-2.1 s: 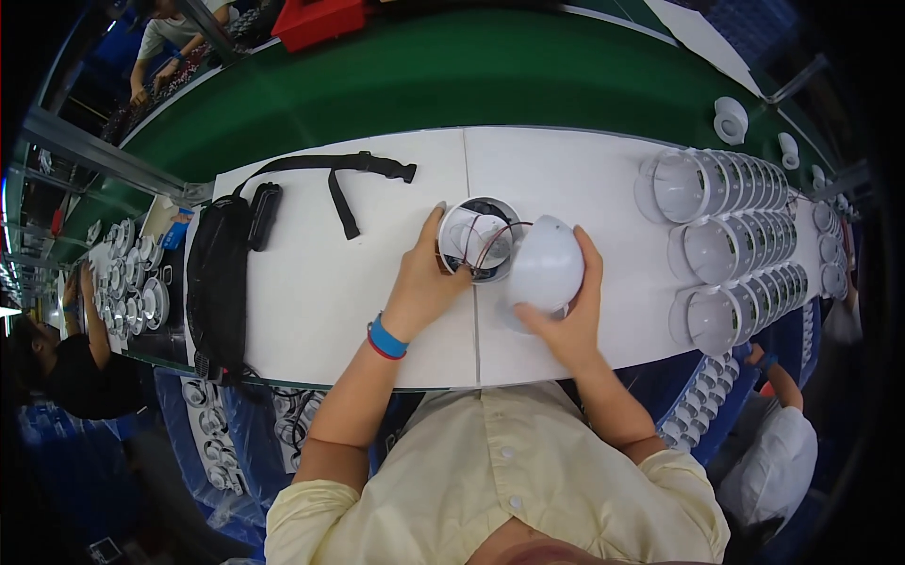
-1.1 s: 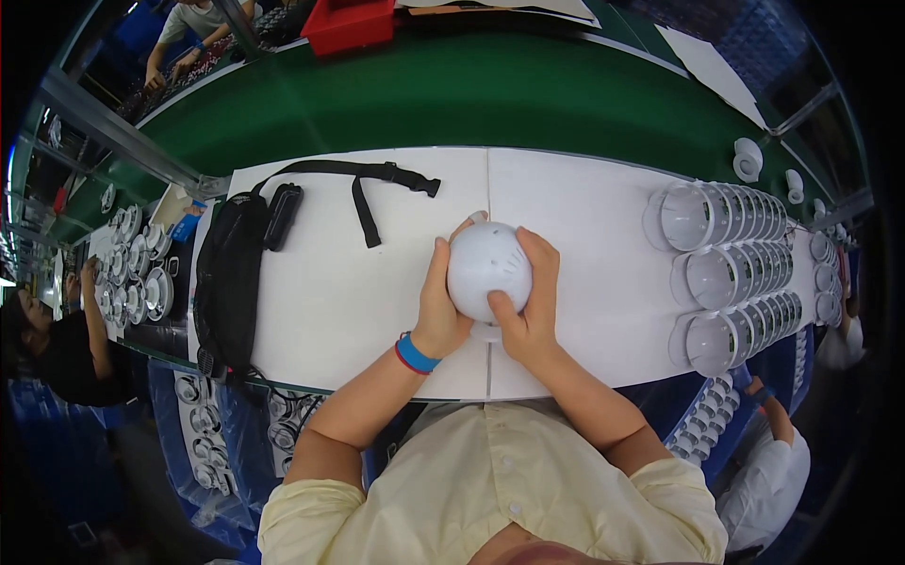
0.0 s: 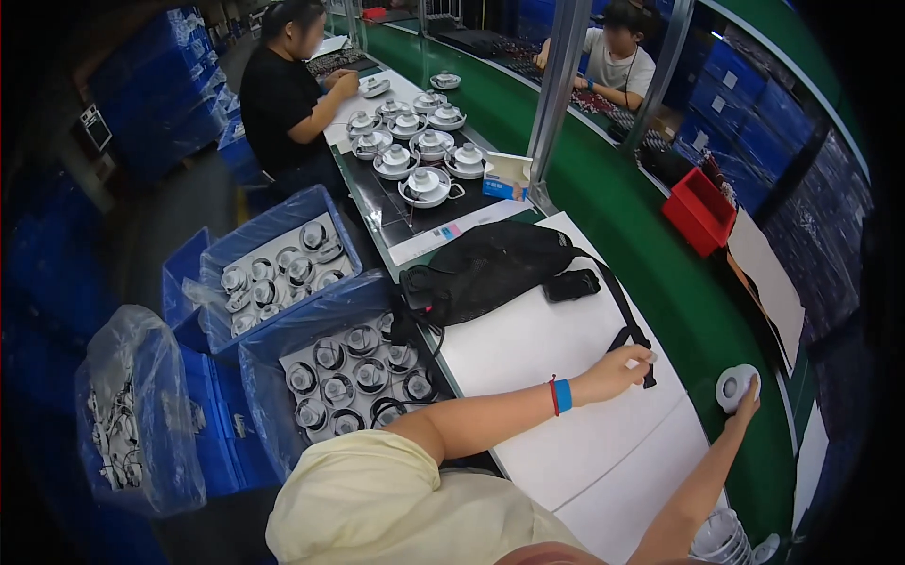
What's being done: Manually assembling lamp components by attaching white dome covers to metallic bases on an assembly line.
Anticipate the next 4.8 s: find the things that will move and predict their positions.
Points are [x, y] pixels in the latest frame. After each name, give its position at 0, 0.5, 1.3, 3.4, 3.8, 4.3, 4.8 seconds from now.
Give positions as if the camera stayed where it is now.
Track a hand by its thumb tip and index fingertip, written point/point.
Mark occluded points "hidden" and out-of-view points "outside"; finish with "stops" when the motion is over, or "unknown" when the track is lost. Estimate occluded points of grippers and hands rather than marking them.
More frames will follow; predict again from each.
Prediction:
white dome cover: [735, 387] [734, 421] stops
round lamp base with wire: hidden hidden [398, 322] [398, 322] [403, 319] [345, 294] [443, 295]
left hand: [648, 366]/[652, 358] [305, 102]/[304, 91] [401, 366]/[392, 363] [400, 352]/[398, 343] [412, 339]/[412, 340] [351, 326]/[348, 321] [445, 356]/[447, 312]
right hand: [753, 375]/[752, 386] [710, 367]/[739, 354] [625, 402]/[636, 380] [613, 385]/[614, 372] [610, 387]/[614, 374] [617, 356]/[617, 347] [510, 325]/[490, 321]

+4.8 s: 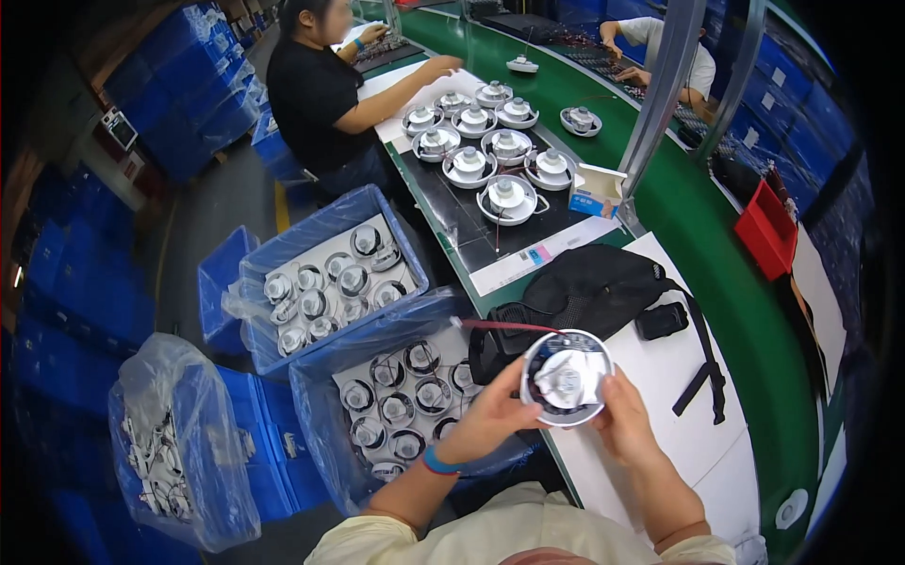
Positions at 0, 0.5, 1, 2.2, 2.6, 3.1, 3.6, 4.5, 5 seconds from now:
round lamp base with wire: [567, 377] [705, 352] [710, 375] [687, 340] stops
round lamp base with wire: [421, 357] [421, 357] [421, 357] [597, 397] [659, 378] [642, 386] stops
round lamp base with wire: [433, 394] [433, 394] [433, 394] [433, 394] [433, 394] [433, 394] [444, 415] [712, 466] [716, 425]
round lamp base with wire: [465, 376] [465, 376] [465, 376] [465, 376] [465, 376] [465, 376] [465, 376] [413, 371] [382, 367]
left hand: [537, 409]/[537, 355] [402, 379]/[404, 378] [428, 366]/[428, 371] [561, 433]/[551, 375] [438, 386]/[446, 383] [431, 398]/[435, 403] [407, 433]/[420, 424] [439, 355]/[447, 363] [356, 368]/[365, 369]
right hand: [607, 376]/[580, 364] [727, 366]/[718, 352] [730, 385]/[723, 374] [655, 407]/[628, 384] [688, 379]/[685, 365] [670, 425]/[686, 400] [463, 428]/[460, 396] [728, 487]/[717, 473] [729, 439]/[716, 431]

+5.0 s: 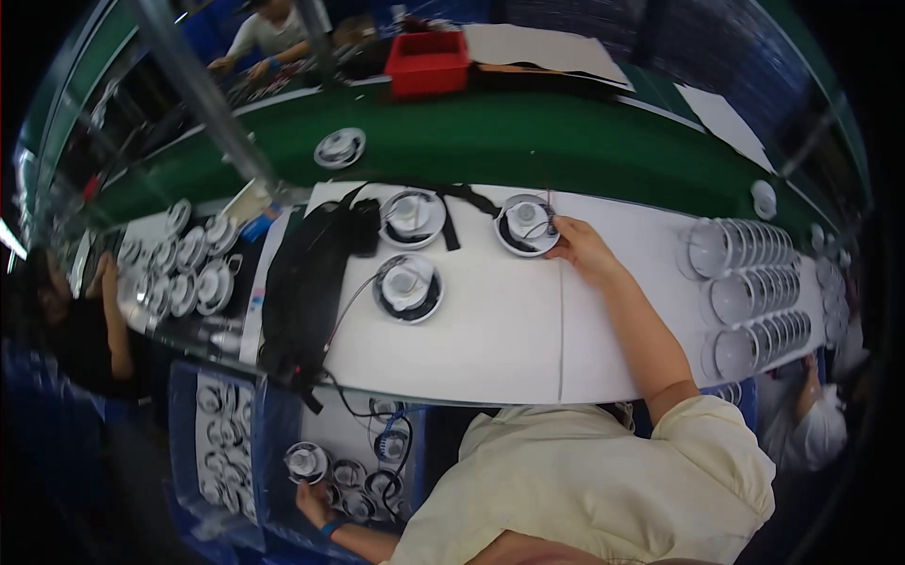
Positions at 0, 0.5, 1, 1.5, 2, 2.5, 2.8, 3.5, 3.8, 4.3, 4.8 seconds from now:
round lamp base with wire: [527, 225] [468, 223] stops
round lamp base with wire: [305, 462] [324, 416] [485, 303] [464, 309] [486, 296] stops
round lamp base with wire: [339, 147] [339, 147] [339, 147] [394, 133] [577, 275] [681, 276] [681, 276] [619, 285] [608, 288] [560, 296] [565, 307]
white dome cover: [733, 353] [733, 353] [733, 353] [733, 353] [733, 353] [734, 342] [714, 348] [633, 307] [625, 327] [626, 335] [642, 307]
left hand: [298, 481]/[306, 474] [307, 455]/[297, 436] [467, 323]/[454, 302] [449, 337]/[435, 313] [502, 293]/[489, 253] [607, 289]/[627, 263] [610, 279]/[628, 254] [606, 285]/[604, 283] [607, 292]/[606, 289] [609, 303]/[615, 302] [539, 341]/[511, 323]
right hand: [555, 216]/[539, 225] [497, 209]/[486, 218] [451, 136]/[452, 128] [405, 137]/[404, 133] [568, 287]/[554, 274] [727, 335]/[742, 309] [720, 339]/[728, 323] [667, 300]/[637, 266] [660, 332]/[622, 278] [653, 343]/[624, 286] [638, 332]/[649, 269]

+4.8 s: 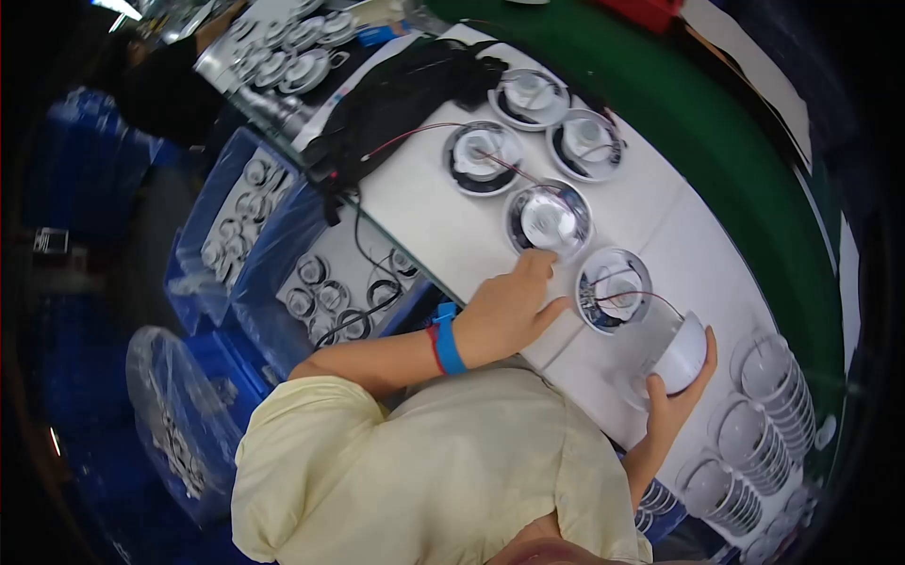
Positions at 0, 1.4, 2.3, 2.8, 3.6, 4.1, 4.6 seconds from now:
round lamp base with wire: [612, 290] [638, 291] hidden hidden hidden hidden hidden
white dome cover: [674, 356] [657, 331] [654, 294] [660, 282] [658, 272] [664, 274] [787, 216]
left hand: [565, 300]/[554, 263] [621, 333]/[639, 269] [646, 237]/[665, 268] [650, 221]/[670, 250] [657, 218]/[680, 260] [662, 214]/[681, 257] [657, 241]/[654, 212]
right hand: [652, 375]/[708, 330] [610, 342]/[700, 334] [662, 299]/[687, 268] [623, 306]/[694, 268] [667, 271]/[693, 240] [687, 261]/[678, 247] [735, 176]/[740, 158]

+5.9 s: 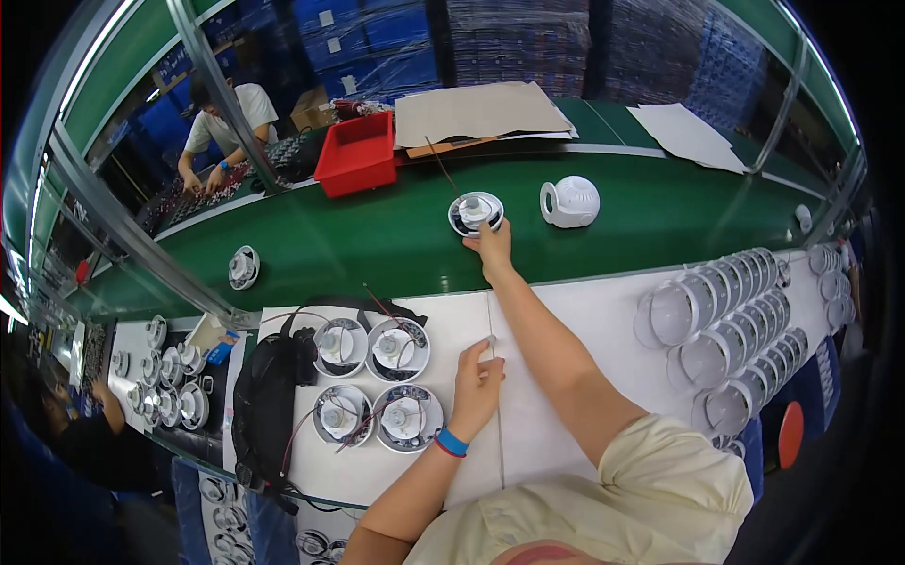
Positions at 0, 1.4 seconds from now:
round lamp base with wire: [475, 213] [384, 522]
white dome cover: [703, 362] [618, 357]
left hand: [496, 362]/[487, 341] [579, 385]/[574, 380]
right hand: [479, 222]/[488, 218] [632, 356]/[636, 304]

